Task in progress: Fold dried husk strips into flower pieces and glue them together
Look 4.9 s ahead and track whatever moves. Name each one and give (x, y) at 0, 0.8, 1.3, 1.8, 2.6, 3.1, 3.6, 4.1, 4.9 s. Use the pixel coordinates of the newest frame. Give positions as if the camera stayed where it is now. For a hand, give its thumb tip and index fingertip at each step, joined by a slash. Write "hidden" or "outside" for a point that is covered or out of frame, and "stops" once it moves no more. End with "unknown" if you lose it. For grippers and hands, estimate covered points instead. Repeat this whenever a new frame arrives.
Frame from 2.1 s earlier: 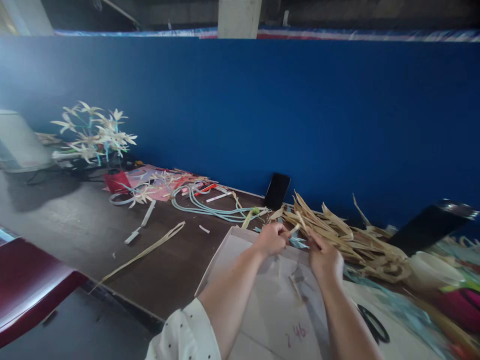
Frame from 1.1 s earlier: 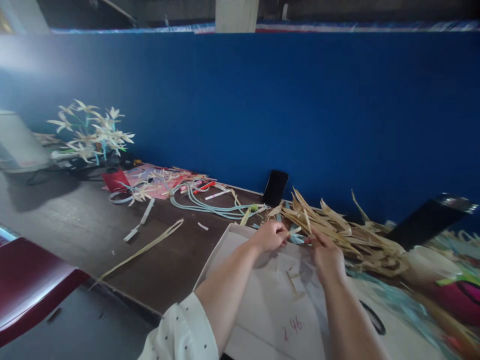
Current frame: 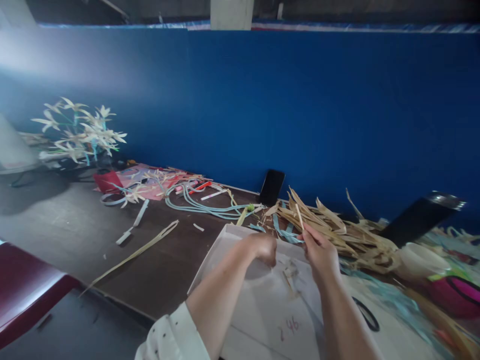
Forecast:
thin flat wooden stick: (302, 219) (295, 220) (305, 224) (310, 224) (305, 223) (305, 222) (298, 219) (279, 226) (289, 221)
short dried husk strip: hidden (274, 248) (287, 234) (290, 235) (289, 233) (287, 234) (285, 224) (287, 226) (283, 227)
left hand: (273, 267)/(272, 264) (271, 253)/(272, 250) (287, 236)/(284, 235) (288, 233)/(286, 235) (287, 235)/(286, 237) (285, 238)/(286, 238) (281, 228)/(280, 232) (282, 231)/(282, 232) (278, 233)/(278, 235)

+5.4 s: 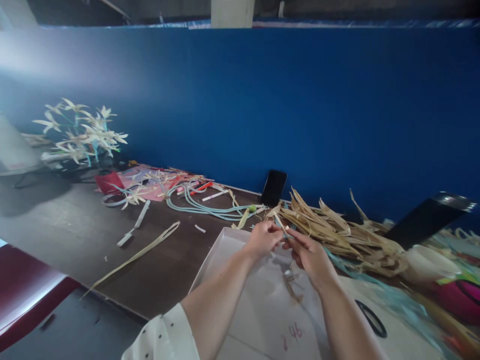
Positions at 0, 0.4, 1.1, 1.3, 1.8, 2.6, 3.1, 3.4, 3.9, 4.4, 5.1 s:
thin flat wooden stick: (282, 226) (297, 223) (283, 226) (289, 222) (280, 227) (318, 220) (314, 218) (311, 218) (299, 220) (299, 222) (304, 223)
short dried husk strip: (287, 229) (288, 229) (285, 232) (288, 232) (287, 225) (286, 263) (294, 270) (294, 270) hidden hidden hidden
short dried husk strip: hidden hidden hidden hidden hidden (290, 288) (290, 288) (288, 287) (289, 237) stops
left hand: (282, 234)/(282, 234) (282, 235)/(281, 237) (281, 235)/(281, 237) (282, 236)/(282, 239) (281, 232)/(281, 233) (283, 256)/(282, 262) (289, 286)/(280, 281) (276, 288)/(275, 288) (285, 241)/(282, 240) (288, 245)/(285, 241) (287, 240)/(285, 242)
right hand: (288, 237)/(284, 228) (300, 233)/(301, 222) (291, 237)/(287, 227) (298, 235)/(294, 226) (287, 238)/(284, 227) (317, 231)/(320, 221) (313, 228)/(315, 219) (311, 229)/(312, 220) (297, 232)/(294, 226) (291, 237)/(291, 226) (295, 234)/(294, 226)

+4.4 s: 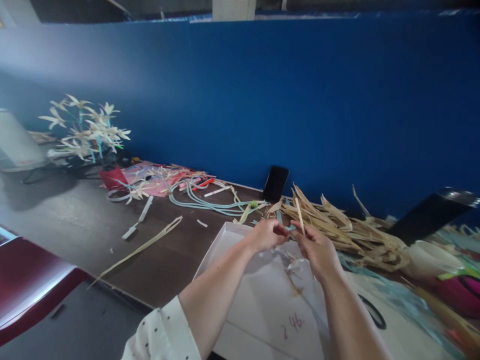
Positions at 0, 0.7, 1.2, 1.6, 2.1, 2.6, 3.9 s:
thin flat wooden stick: (301, 217) (306, 218) (309, 219) (310, 218) (312, 218) (304, 216) (290, 215)
short dried husk strip: (291, 230) (291, 230) (293, 229) (295, 228) (299, 226) (292, 220) (295, 223)
left hand: (290, 239)/(286, 236) (288, 234)/(287, 236) (288, 233)/(287, 233) (290, 233)/(289, 234) (294, 236)/(292, 233) (287, 225)/(287, 228) (286, 226)/(285, 230)
right hand: (293, 231)/(292, 221) (296, 229)/(295, 221) (297, 229)/(298, 221) (297, 227)/(298, 221) (298, 227)/(299, 220) (304, 223)/(297, 221) (295, 230)/(293, 228)

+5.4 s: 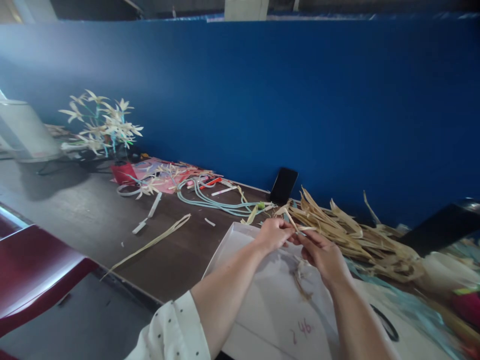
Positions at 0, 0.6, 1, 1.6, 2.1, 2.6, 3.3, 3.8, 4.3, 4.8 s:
thin flat wooden stick: (293, 223) (300, 217) (312, 215) (292, 221) (310, 216) (296, 219) (291, 223) (338, 221) (332, 218) (324, 217)
short dried husk strip: (301, 229) (300, 229) (296, 221) (295, 227) (298, 222) (298, 227) (297, 233) (294, 255) (305, 266) (305, 266)
left hand: (296, 230)/(296, 233) (299, 234)/(297, 236) (291, 225)/(291, 228) (294, 230)/(295, 234) (292, 227)/(292, 230) (296, 230)/(294, 233) (293, 232)/(292, 233) (294, 245)/(294, 248) (295, 267)/(299, 267) (292, 282)/(293, 280)
right hand: (298, 234)/(294, 227) (308, 231)/(305, 224) (313, 230)/(314, 220) (301, 233)/(297, 225) (312, 231)/(310, 221) (301, 233)/(300, 226) (298, 235)/(295, 226) (333, 232)/(337, 223) (328, 229)/(332, 221) (322, 228)/(324, 221)

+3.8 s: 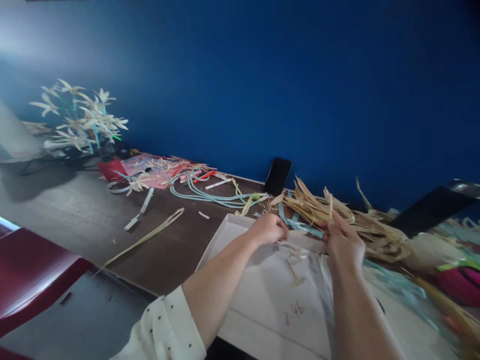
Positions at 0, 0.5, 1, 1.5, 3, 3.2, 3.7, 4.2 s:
thin flat wooden stick: (331, 208) (325, 205) (317, 204) (317, 204) (308, 205) stops
short dried husk strip: (288, 243) (298, 253) stops
short dried husk strip: (293, 271) (293, 271) (293, 271) (295, 267) (292, 260) stops
left hand: (288, 233)/(288, 237) (289, 254)/(292, 254) (286, 268)/(287, 267) (287, 262)/(287, 262) (286, 259)/(286, 257) (284, 260)/(285, 258) (284, 261)/(284, 258) (284, 257)/(282, 253)
right hand: (326, 218)/(330, 210) (321, 215)/(325, 208) (315, 215)/(318, 208) (315, 215)/(316, 209) (310, 217)/(306, 211) stops

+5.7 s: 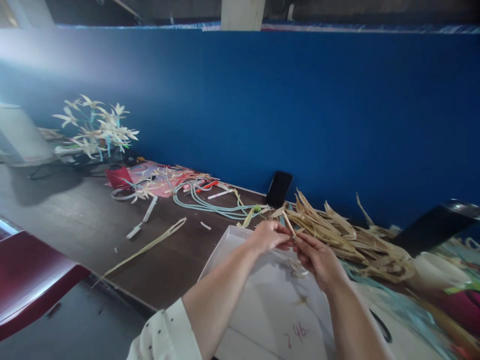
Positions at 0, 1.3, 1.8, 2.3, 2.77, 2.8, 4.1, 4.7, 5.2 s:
thin flat wooden stick: (289, 225) (284, 228) (302, 220) (288, 227) (286, 228) (286, 229) (302, 225) (283, 227) (301, 222)
short dried husk strip: (293, 239) (289, 235) (293, 227) (291, 234) (293, 227) (293, 229) (294, 230) (287, 235) (292, 228)
left hand: (294, 237)/(290, 235) (286, 236)/(288, 240) (288, 235)/(289, 239) (287, 238)/(287, 242) (285, 235)/(286, 238) stops
right hand: (295, 238)/(291, 235) (291, 238)/(287, 231) (302, 233)/(304, 224) (295, 237)/(291, 229) (292, 241)/(286, 231) (292, 241)/(286, 231) (305, 235)/(306, 224) (292, 237)/(287, 229) (303, 236)/(299, 223)

